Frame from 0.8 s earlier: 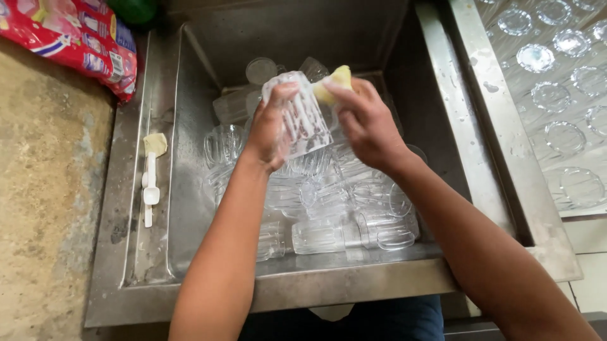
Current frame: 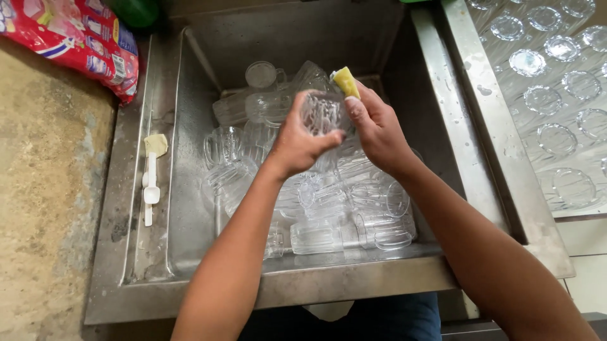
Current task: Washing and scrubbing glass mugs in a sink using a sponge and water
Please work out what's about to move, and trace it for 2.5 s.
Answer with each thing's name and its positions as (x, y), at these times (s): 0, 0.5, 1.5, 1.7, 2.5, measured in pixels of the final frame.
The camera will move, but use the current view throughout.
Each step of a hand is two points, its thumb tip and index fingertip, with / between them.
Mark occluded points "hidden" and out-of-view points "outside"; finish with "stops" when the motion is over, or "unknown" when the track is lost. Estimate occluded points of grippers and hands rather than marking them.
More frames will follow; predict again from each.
clear ribbed glass mug: (322, 114) (308, 114) (313, 115) (318, 113) (286, 94)
yellow sponge: (346, 83) (318, 104) (324, 98) (333, 90) (340, 90)
left hand: (345, 141)/(323, 92) (329, 138)/(305, 89) (333, 138)/(310, 90) (332, 141)/(309, 93) (309, 102)/(279, 76)
right hand: (348, 101)/(341, 78) (326, 128)/(314, 102) (330, 122)/(316, 98) (337, 113)/(325, 92) (340, 112)/(329, 96)

